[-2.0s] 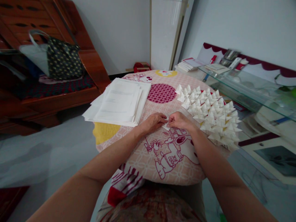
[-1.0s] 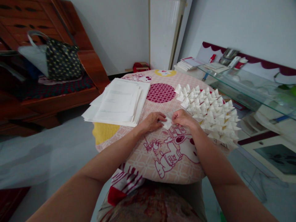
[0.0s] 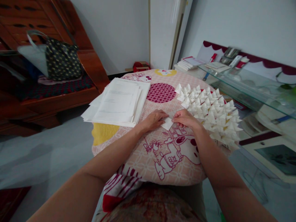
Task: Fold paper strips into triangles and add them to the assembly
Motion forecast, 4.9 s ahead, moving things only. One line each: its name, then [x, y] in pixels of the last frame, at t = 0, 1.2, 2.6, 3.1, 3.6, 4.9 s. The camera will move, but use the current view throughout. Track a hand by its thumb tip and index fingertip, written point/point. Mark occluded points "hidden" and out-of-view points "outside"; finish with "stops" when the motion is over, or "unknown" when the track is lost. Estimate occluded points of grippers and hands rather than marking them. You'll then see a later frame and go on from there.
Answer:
small folded white paper: [167, 123] [162, 119] [162, 120] [163, 124] stops
left hand: [164, 121]/[169, 117] [157, 119]/[153, 121] [159, 121]/[159, 123] [159, 121]/[159, 124] [162, 123]/[160, 123] [161, 119]/[158, 121]
right hand: [172, 121]/[174, 122] [168, 118]/[165, 116] [168, 122]/[167, 127] [168, 124]/[169, 128] [167, 123]/[169, 126] [166, 122]/[170, 124]

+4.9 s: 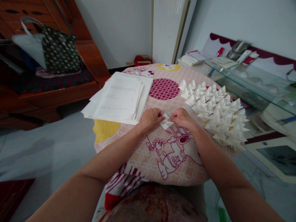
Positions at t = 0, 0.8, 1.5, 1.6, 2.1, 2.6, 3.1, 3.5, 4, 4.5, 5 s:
left hand: [163, 117]/[160, 118] [163, 117]/[160, 118] [163, 117]/[159, 117] [162, 117]/[159, 117] [158, 115]/[158, 119] [157, 119]/[158, 118] [161, 119]/[159, 117] [161, 120]/[159, 117] [160, 117]/[166, 115] [162, 120]/[166, 118] [164, 120]/[166, 119]
right hand: [169, 120]/[173, 122] [172, 121]/[174, 123] [172, 120]/[171, 120] [173, 119]/[169, 119] [169, 119]/[166, 120] [169, 120]/[166, 121] [167, 120]/[165, 120] [167, 120]/[166, 120] [167, 120]/[165, 120] [168, 121]/[167, 120] [172, 122]/[173, 122]

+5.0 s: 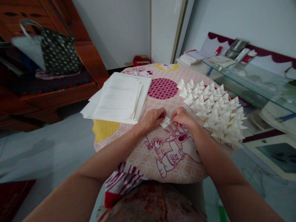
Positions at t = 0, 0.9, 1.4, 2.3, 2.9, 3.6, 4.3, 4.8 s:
small folded white paper: [166, 122] [169, 116] [159, 109] [168, 125] [168, 125] [168, 121] stops
left hand: [162, 119]/[165, 118] [165, 117]/[165, 119] [160, 106]/[159, 106] [163, 120]/[167, 120] [162, 123]/[166, 123] [165, 127]/[167, 126] [164, 121]/[162, 123] [164, 120]/[162, 122]
right hand: [171, 121]/[171, 121] [172, 116]/[174, 118] [165, 110]/[165, 114] [165, 118]/[164, 117] [173, 127]/[170, 127] [172, 126]/[171, 130] [173, 122]/[176, 126] [173, 121]/[174, 123]

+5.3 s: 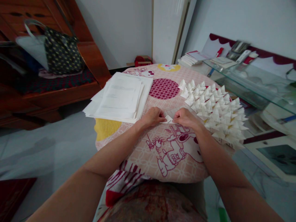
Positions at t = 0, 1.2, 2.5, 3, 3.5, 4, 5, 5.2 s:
small folded white paper: [169, 120] [169, 120] [167, 119] [166, 119] [165, 119] [164, 120] [171, 104] [171, 105]
left hand: [164, 120]/[163, 121] [164, 120]/[163, 121] [164, 119]/[163, 120] [163, 121]/[163, 118] [160, 122]/[163, 119] [159, 122]/[164, 120] [169, 107]/[170, 102] [171, 109]/[172, 102]
right hand: [174, 121]/[176, 124] [178, 121]/[178, 122] [168, 122]/[168, 122] [168, 122]/[168, 121] [167, 122]/[168, 122] [170, 122]/[169, 121] [174, 102]/[172, 107] [173, 104]/[171, 108]

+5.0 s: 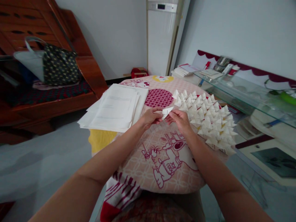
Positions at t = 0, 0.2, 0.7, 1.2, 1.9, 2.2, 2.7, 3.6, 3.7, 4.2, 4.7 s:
small folded white paper: [166, 113] [166, 114] [165, 114] [167, 118] [166, 119] [164, 119] [162, 120] [164, 121] [164, 121] [162, 120] [162, 118]
left hand: [164, 116]/[165, 111] [166, 118]/[167, 111] [165, 118]/[165, 111] [165, 119]/[167, 113] [166, 114]/[166, 115] [165, 115]/[164, 117] [163, 116]/[162, 119] [166, 118]/[164, 121] [166, 118]/[164, 121] [165, 117]/[163, 121] [165, 114]/[160, 119]
right hand: [168, 112]/[167, 116] [167, 113]/[166, 117] [167, 116]/[165, 117] [165, 119]/[164, 120] [167, 120]/[161, 117] [167, 118]/[165, 122] [165, 116]/[166, 121] [166, 117]/[167, 121] [166, 117]/[166, 122] [164, 118]/[166, 122] [162, 122]/[165, 125]

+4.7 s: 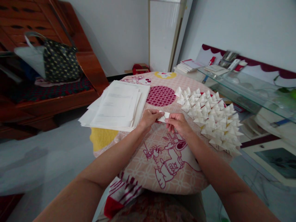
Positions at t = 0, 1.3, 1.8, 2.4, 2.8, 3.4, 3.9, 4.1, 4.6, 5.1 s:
small folded white paper: [164, 117] [164, 116] [164, 116] [163, 120] [164, 126] [164, 129] [165, 129] [165, 129] stops
left hand: [167, 112]/[162, 118] [167, 117]/[161, 123] [169, 121]/[162, 124] [163, 114]/[157, 121] [162, 121]/[158, 126] [162, 125]/[163, 125] [161, 133]/[162, 130] [161, 131]/[161, 131] [160, 127]/[159, 130] [160, 126]/[156, 130]
right hand: [164, 121]/[168, 124] [165, 120]/[169, 124] [165, 120]/[169, 124] [164, 123]/[169, 126] [163, 129]/[168, 131] [168, 129]/[167, 130] [168, 132]/[166, 129] [169, 131]/[166, 130] [167, 126]/[169, 129] [167, 125]/[169, 128]

